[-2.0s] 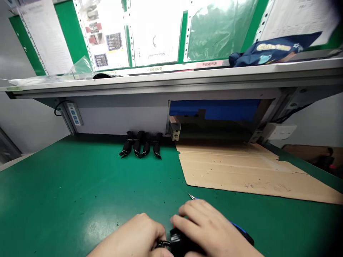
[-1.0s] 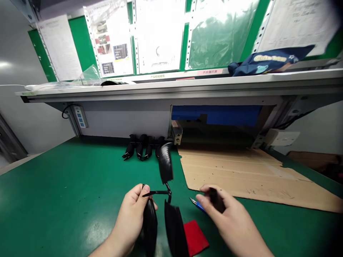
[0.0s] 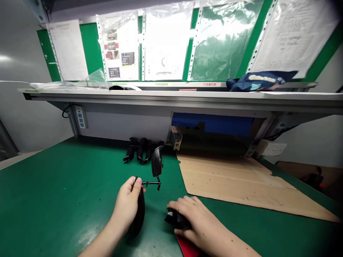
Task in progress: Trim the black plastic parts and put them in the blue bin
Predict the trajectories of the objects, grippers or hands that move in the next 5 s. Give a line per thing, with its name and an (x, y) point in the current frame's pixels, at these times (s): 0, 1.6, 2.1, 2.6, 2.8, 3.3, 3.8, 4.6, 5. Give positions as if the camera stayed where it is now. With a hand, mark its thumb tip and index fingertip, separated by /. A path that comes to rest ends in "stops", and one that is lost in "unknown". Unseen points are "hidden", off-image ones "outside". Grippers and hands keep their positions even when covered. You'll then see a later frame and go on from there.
blue utility knife: hidden hidden hidden hidden (215, 224) (207, 200) (208, 209) (199, 222) (204, 213)
black plastic runner: (151, 183) (141, 188) (37, 155) hidden hidden hidden hidden hidden hidden
curved black plastic part: (178, 219) hidden hidden hidden (176, 201) stops
curved black plastic part: (137, 214) (164, 215) (161, 218) (159, 222) (152, 219) hidden hidden hidden hidden
pair of curved black plastic parts: (157, 161) hidden hidden (163, 205) (156, 208) (168, 226) (174, 239) (174, 238) (170, 227)
left hand: (142, 177)/(143, 191) (155, 188)/(159, 192) (130, 171)/(129, 166) (163, 202)/(171, 203) (154, 192)/(160, 191) (172, 211)/(175, 230) (177, 229)/(183, 252) (176, 225)/(176, 245) (170, 212)/(176, 208)

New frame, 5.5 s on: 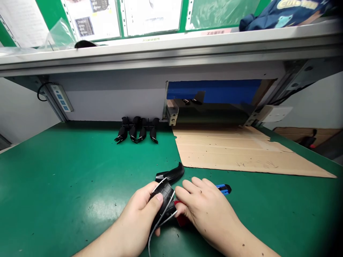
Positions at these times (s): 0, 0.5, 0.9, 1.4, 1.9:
blue utility knife: (209, 191) (200, 196) (196, 193) (190, 208) (214, 185)
left hand: (167, 191)/(175, 197) (168, 193)/(175, 203) (164, 187)/(172, 188) (166, 189)/(174, 192) (166, 188)/(174, 187)
right hand: (175, 196)/(186, 205) (194, 196)/(197, 211) (185, 202)/(187, 198) (193, 211)/(192, 226) (210, 175)/(200, 172)

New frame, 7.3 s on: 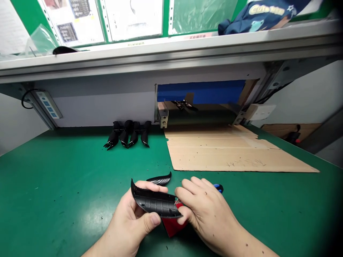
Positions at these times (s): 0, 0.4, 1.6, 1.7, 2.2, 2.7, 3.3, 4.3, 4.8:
blue utility knife: (204, 192) (204, 194) (198, 195) (194, 194) (190, 194) (194, 189) (198, 195) (186, 198) (203, 193)
curved black plastic part: (160, 180) (160, 180) (160, 180) (160, 180) (160, 180) (162, 178) (152, 194) (154, 202) (153, 202)
curved black plastic part: (155, 202) (155, 202) (152, 194) (151, 192) (135, 183) (134, 190) (133, 202) (136, 210) (134, 209)
left hand: (159, 211)/(156, 189) (160, 213)/(158, 193) (155, 201)/(153, 180) (153, 198)/(151, 178) (133, 174)/(136, 172) (167, 187)/(165, 180) (148, 200)/(151, 180) (149, 205)/(152, 187) (148, 204)/(151, 187)
right hand: (176, 211)/(185, 207) (175, 208)/(185, 212) (190, 200)/(189, 205) (182, 194)/(182, 199) (191, 194)/(180, 193) (188, 186)/(186, 190) (179, 218)/(174, 198) (179, 216)/(183, 208) (175, 222)/(184, 209)

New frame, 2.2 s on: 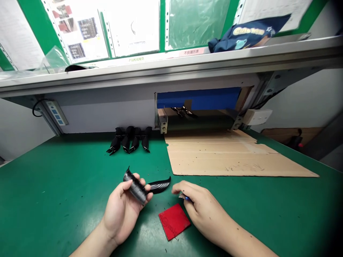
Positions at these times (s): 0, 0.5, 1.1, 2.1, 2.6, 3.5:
blue utility knife: (187, 198) (191, 193) (192, 198) (182, 201) (197, 196) (184, 212)
curved black plastic part: (159, 186) (161, 184) (152, 198) (153, 205) stops
curved black plastic part: (135, 187) (134, 194) (133, 204) (136, 211) stops
left hand: (133, 179)/(137, 176) (166, 192)/(164, 185) (147, 202)/(150, 185) (147, 206)/(150, 191) stops
right hand: (188, 198)/(177, 197) (185, 190)/(183, 194) (173, 218)/(171, 202) (173, 216)/(180, 212) (170, 222)/(181, 212) (181, 216)/(186, 226)

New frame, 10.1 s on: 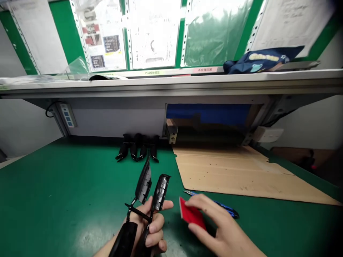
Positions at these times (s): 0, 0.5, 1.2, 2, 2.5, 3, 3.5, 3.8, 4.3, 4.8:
red square pad: (192, 213) (185, 220) (187, 220) (181, 240) (202, 212) (194, 225) (197, 226) (194, 227) (200, 220) (200, 220)
sprue of black plastic parts: (141, 213) (158, 232) (158, 234) (161, 237) (164, 239) (160, 243) (161, 244) (148, 227) outside outside
left hand: (154, 198)/(172, 205) (170, 224)/(169, 242) (168, 219)/(160, 254) unknown
right hand: (193, 225)/(186, 214) (186, 240)/(173, 223) (190, 233)/(177, 218) (191, 244)/(178, 231) (193, 220)/(187, 218) (198, 223)/(181, 216) (195, 221)/(183, 214) (206, 232)/(185, 216) (182, 256)/(180, 249) outside

